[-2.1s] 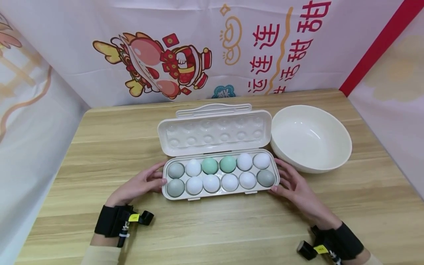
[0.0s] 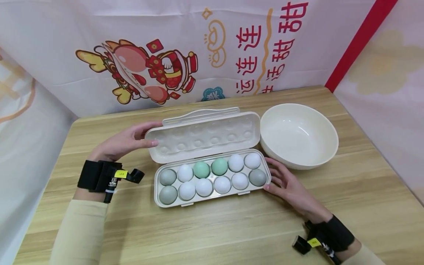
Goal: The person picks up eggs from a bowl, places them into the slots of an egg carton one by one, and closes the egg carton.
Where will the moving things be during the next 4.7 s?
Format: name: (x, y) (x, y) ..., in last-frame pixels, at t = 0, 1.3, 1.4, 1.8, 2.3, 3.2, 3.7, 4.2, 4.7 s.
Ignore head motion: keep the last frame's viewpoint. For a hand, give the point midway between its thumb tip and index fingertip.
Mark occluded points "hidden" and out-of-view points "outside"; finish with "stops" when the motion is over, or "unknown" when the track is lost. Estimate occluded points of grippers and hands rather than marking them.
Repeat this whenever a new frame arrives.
white plastic egg carton with hinged lid: (209, 161) (209, 164) (209, 164) (209, 166) (209, 171) (211, 174) stops
left hand: (158, 134) (158, 138) (158, 138) (159, 144) (163, 158) (169, 186) (172, 194) (171, 199) (173, 199)

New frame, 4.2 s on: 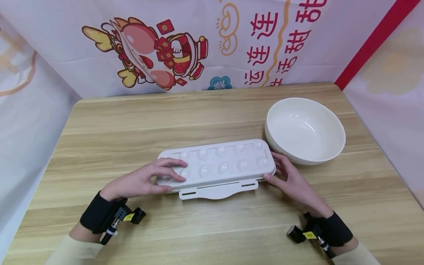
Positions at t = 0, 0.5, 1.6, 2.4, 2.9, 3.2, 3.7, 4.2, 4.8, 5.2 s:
left hand: (176, 187) (177, 187) (182, 190) (188, 176) (186, 177) (186, 175) (187, 173) stops
right hand: (263, 162) (258, 167) (259, 173) (226, 175) (191, 179) (191, 181) (193, 185) (192, 181) (197, 183) (205, 182)

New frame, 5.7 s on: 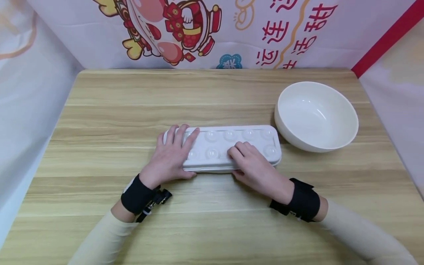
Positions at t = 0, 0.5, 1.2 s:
right hand: (229, 163) (245, 163) (254, 162)

